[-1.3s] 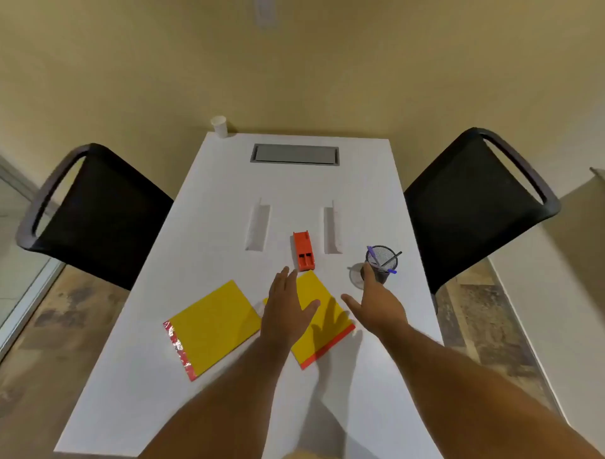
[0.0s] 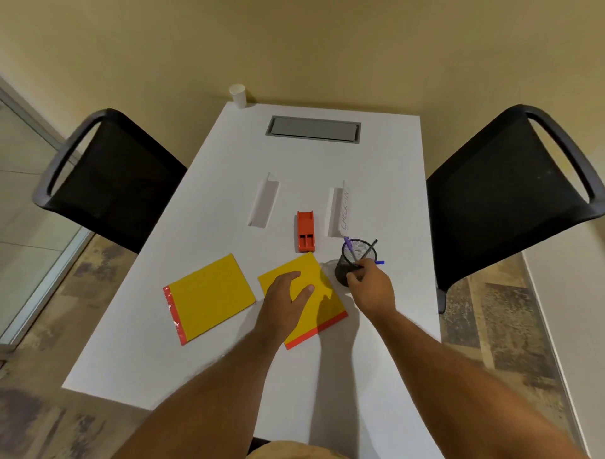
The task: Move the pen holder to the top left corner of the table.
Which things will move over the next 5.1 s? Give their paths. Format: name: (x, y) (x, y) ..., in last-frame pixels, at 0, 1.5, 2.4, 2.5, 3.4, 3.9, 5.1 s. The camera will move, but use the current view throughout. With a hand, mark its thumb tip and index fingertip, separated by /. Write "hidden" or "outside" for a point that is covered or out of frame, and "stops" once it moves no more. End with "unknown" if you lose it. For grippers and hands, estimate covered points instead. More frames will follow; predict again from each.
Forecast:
black mesh pen holder with pens: (355, 261) (285, 287) (333, 295) (315, 304) (70, 337) (72, 255) (42, 140)
left hand: (309, 286)/(298, 273) (294, 314)/(284, 270) (332, 326)/(323, 280) (316, 334)/(305, 287) (73, 352)/(66, 314) (32, 271)/(41, 245) (37, 134)/(46, 118)
right hand: (351, 276)/(354, 270) (289, 305)/(315, 290) (327, 331)/(346, 277) (308, 339)/(325, 282) (43, 363)/(95, 313) (36, 268)/(108, 236) (23, 138)/(59, 133)

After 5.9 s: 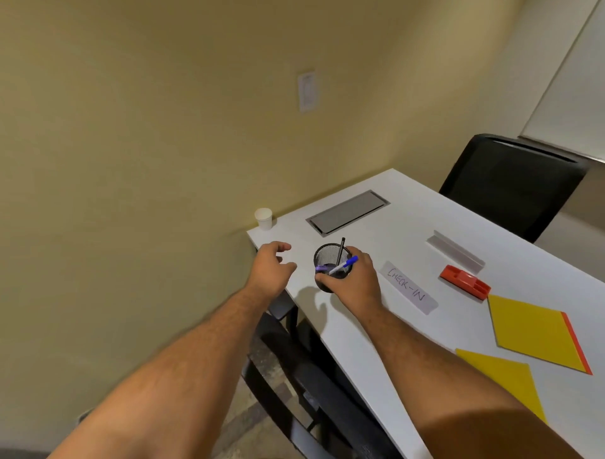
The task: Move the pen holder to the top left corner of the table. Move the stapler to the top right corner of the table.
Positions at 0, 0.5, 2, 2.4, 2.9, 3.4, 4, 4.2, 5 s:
black mesh pen holder with pens: (332, 264) (310, 245) (293, 207) stops
left hand: (291, 265)/(288, 250) (278, 245)/(276, 235) (271, 208)/(275, 205) (271, 206)/(275, 203) (269, 210)/(273, 205) (270, 225)/(274, 221) (327, 283)/(336, 276) (380, 347)/(388, 335) outside
right hand: (315, 277)/(345, 249) (291, 249)/(318, 226) (281, 202)/(303, 196) (272, 203)/(301, 196) (278, 212)/(303, 209) (276, 226)/(300, 227) (339, 303)/(371, 308) (391, 365)/(424, 369) outside

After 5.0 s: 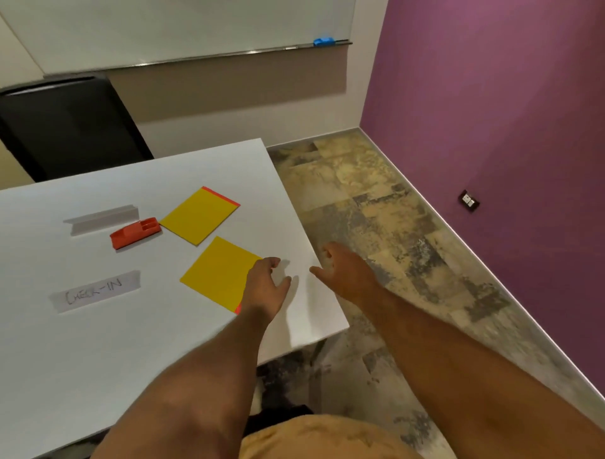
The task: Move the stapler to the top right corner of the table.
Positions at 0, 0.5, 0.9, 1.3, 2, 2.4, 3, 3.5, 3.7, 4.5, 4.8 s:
red stapler: (135, 233) (135, 233) (135, 233) (135, 233) (135, 233) (135, 233) (135, 233) (134, 226) (149, 210) (216, 135) (202, 121)
left hand: (289, 280)/(278, 265) (300, 224)/(282, 216) (308, 200)/(288, 202) (301, 176)/(282, 178) (223, 162)/(202, 167) (196, 180)/(180, 193) (179, 207)/(171, 221) (190, 207)/(186, 219) (176, 191)/(176, 199) (225, 107)/(221, 116) (210, 101)/(208, 114)
right hand: (309, 268)/(322, 252) (314, 211)/(319, 200) (315, 182)/(308, 171) (310, 158)/(298, 147) (225, 146)/(208, 139) (192, 176)/(171, 175) (165, 211)/(149, 225) (157, 208)/(149, 217) (166, 187)/(166, 192) (221, 106)/(220, 111) (203, 91)/(204, 94)

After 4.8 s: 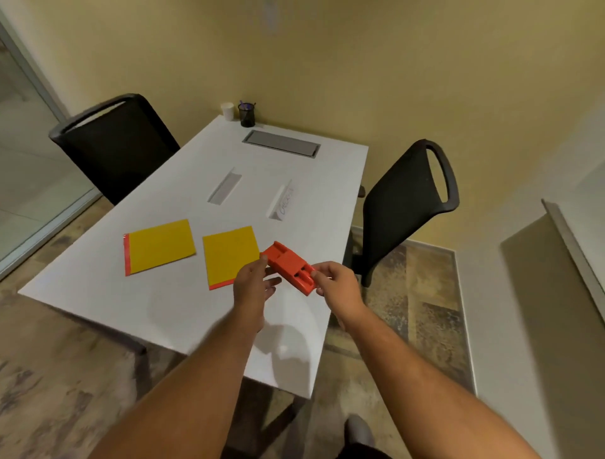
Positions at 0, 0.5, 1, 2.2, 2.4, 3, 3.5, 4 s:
red stapler: (290, 268) (388, 243) (424, 180) (392, 125) (385, 124) (353, 129) (342, 140) (341, 140)
left hand: (265, 257)/(267, 260) (373, 235)/(369, 235) (409, 172)/(404, 173) (395, 118)/(383, 125) (388, 116)/(375, 125) (354, 130)/(351, 130) (347, 141)/(346, 141) (349, 146)/(348, 146)
right hand: (316, 271)/(311, 272) (425, 237)/(422, 233) (459, 176)/(457, 170) (412, 128)/(409, 122) (403, 125)/(400, 118) (361, 131)/(362, 130) (351, 143)/(350, 141) (350, 145)/(349, 141)

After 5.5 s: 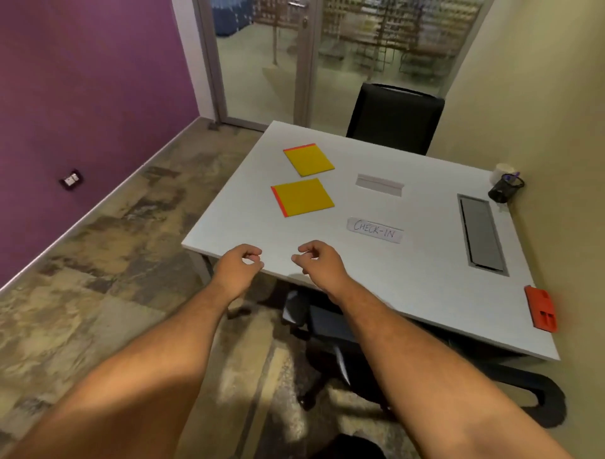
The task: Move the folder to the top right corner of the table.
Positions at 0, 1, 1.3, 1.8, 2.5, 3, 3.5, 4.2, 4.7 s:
yellow folder with red spine: (302, 197) (302, 197) (302, 197) (302, 197) (303, 201) (300, 188) (303, 159) (309, 166) (302, 165)
left hand: (255, 266)/(257, 255) (222, 192)/(223, 188) (247, 180)/(250, 178) (265, 170)/(269, 171) (279, 184)/(285, 185) (290, 162)/(300, 167) (308, 132)/(312, 135) (302, 144)/(304, 146) (308, 136)/(312, 143)
right hand: (291, 257)/(296, 254) (254, 203)/(259, 203) (273, 199)/(276, 200) (273, 183)/(283, 193) (281, 195)/(293, 207) (289, 178)/(289, 199) (302, 164)/(310, 170) (302, 159)/(312, 173) (300, 166)/(302, 169)

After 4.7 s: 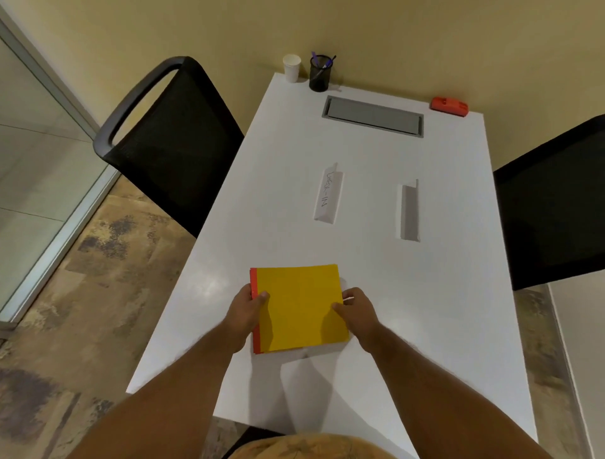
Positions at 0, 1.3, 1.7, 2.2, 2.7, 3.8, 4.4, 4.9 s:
yellow folder with red spine: (299, 308) outside outside outside (600, 116) (509, 75) (401, 95) (389, 103)
left hand: (265, 291)/(264, 287) outside outside outside outside (547, 83)/(533, 84) (485, 135)/(485, 132) (487, 149)/(486, 147)
right hand: (335, 307)/(340, 303) outside outside outside outside (545, 88)/(532, 78) (427, 101)/(416, 107) (425, 114)/(415, 129)

